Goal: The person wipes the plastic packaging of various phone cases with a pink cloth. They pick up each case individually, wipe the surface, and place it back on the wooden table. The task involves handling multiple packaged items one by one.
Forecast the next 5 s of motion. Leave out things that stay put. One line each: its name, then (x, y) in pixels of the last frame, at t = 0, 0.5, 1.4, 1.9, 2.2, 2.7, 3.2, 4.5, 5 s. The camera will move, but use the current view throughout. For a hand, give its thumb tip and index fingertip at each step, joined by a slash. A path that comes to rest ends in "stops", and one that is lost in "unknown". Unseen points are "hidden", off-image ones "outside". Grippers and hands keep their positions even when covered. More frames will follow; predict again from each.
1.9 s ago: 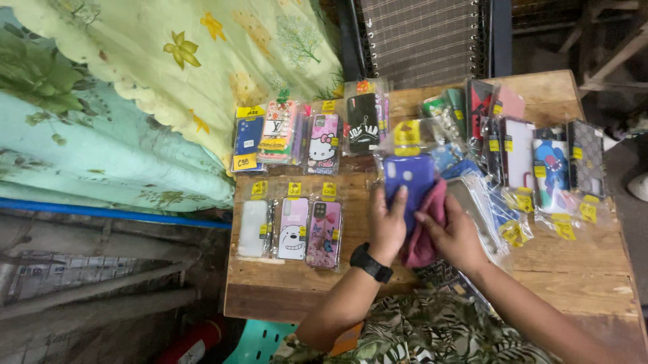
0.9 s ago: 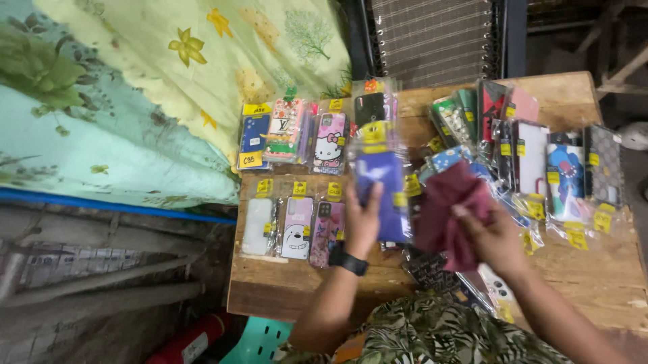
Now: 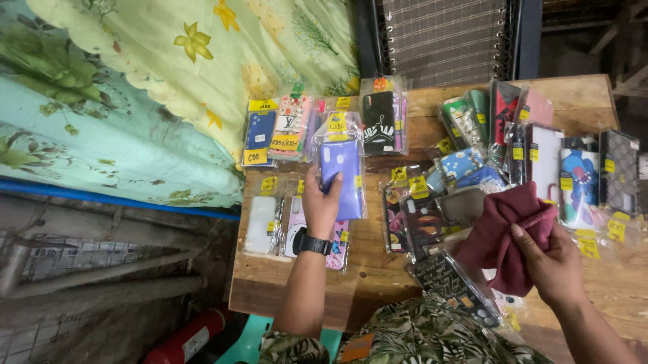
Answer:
pink cloth: (509, 235) (505, 241) (512, 241) (528, 231) (460, 272) (463, 271) (459, 191) (497, 198) (482, 205)
packaged plain purple-blue phone case: (341, 177) (363, 143) (381, 121) stops
packaged black Superman phone case: (423, 220) (423, 220) (423, 220) (423, 220) (426, 213) (403, 197) (439, 176) (460, 251) (440, 265)
left hand: (341, 175)/(320, 164) (355, 150)/(342, 138) (377, 146)/(373, 127) (408, 225)/(402, 215) (423, 227)/(420, 220) (406, 205)/(403, 196) (429, 216)/(452, 179) (469, 208)/(465, 199) (465, 217)/(467, 198)
right hand: (517, 228)/(520, 215) (512, 235)/(513, 226) (523, 237)/(522, 231) (537, 231)/(538, 223) (462, 272)/(463, 249) (474, 263)/(471, 255) (435, 241)/(431, 198) (507, 180)/(498, 200) (477, 205)/(483, 190)

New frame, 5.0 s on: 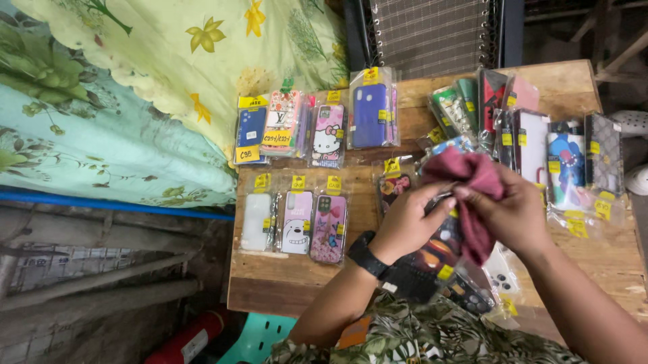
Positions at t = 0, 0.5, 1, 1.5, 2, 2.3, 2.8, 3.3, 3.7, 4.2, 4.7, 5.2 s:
pink cloth: (471, 192) (485, 195) (528, 178) (455, 220) (493, 212) (505, 214) (496, 215) (497, 213) (497, 211) (492, 211) (429, 252) (425, 262)
packaged black Superman phone case: (430, 251) (430, 232) (476, 184) (446, 170) (392, 156) (368, 145) (361, 135) (242, 145) (230, 151) (252, 189) (300, 210) (326, 214)
left hand: (454, 204)/(455, 185) (432, 181)/(429, 169) (451, 216)/(447, 205) (431, 196)/(424, 187) (389, 188)/(384, 184) (370, 179)/(368, 172) (350, 168)/(358, 168) (249, 180)/(251, 170) (234, 183)/(235, 176) (248, 213)/(248, 210) (293, 224)/(296, 228) (316, 226)/(317, 226)
right hand: (465, 192)/(471, 178) (481, 209)/(471, 207) (562, 154)/(533, 166) (440, 213)/(441, 207) (522, 197)/(508, 204) (534, 203)/(523, 204) (522, 202)/(511, 204) (519, 199)/(511, 207) (524, 200)/(514, 205) (525, 196)/(511, 190) (433, 269)/(433, 249) (435, 271)/(422, 243)

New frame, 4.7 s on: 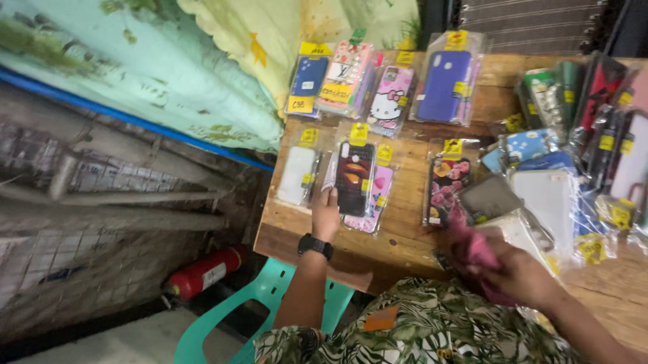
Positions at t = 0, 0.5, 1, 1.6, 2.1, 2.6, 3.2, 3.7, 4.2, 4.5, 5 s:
pink cloth: (476, 253) (468, 262) (483, 254) (617, 230) (538, 246) (469, 264) (560, 226) (531, 210) (553, 209) (570, 200) (525, 231)
packaged black Superman phone case: (354, 177) (382, 187) (424, 184) (436, 202) (420, 199) stops
packaged black phone case with pink flowers: (448, 188) (448, 188) (448, 188) (448, 188) (448, 188) (464, 192) (464, 194) (571, 165) (557, 236) (588, 237) (596, 195)
left hand: (334, 189)/(336, 193) (358, 196)/(358, 197) (397, 196)/(401, 198) (403, 210)/(391, 210) (381, 218)/(378, 197) (456, 215)/(432, 179) (461, 207)/(439, 177) (526, 232)/(545, 200) (527, 205)/(533, 207) (528, 194)/(534, 172) (508, 164)/(514, 150)
right hand: (477, 271)/(481, 250) (478, 273)/(471, 242) (501, 251)/(502, 237) (636, 234)/(643, 228) (546, 261)/(552, 250) (498, 278)/(471, 248) (594, 240)/(589, 225) (514, 239)/(523, 190) (551, 192)/(567, 171) (594, 184)/(599, 170) (525, 219)/(532, 216)

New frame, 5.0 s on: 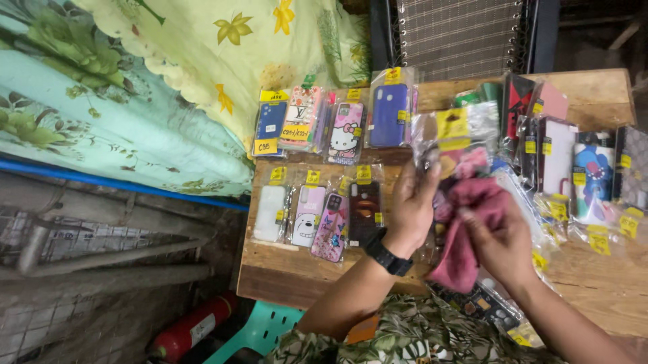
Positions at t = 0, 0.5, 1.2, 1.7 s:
pink cloth: (469, 224) (470, 228) (474, 222) (522, 226)
packaged black phone case with pink flowers: (461, 182) (462, 178) (457, 171) (369, 201)
left hand: (437, 169)/(442, 156) (437, 191)/(444, 194) (446, 198)/(442, 197) (363, 212)/(357, 209)
right hand: (466, 213)/(473, 210) (468, 219)/(468, 209) (479, 203)/(475, 199) (535, 208)/(533, 204)

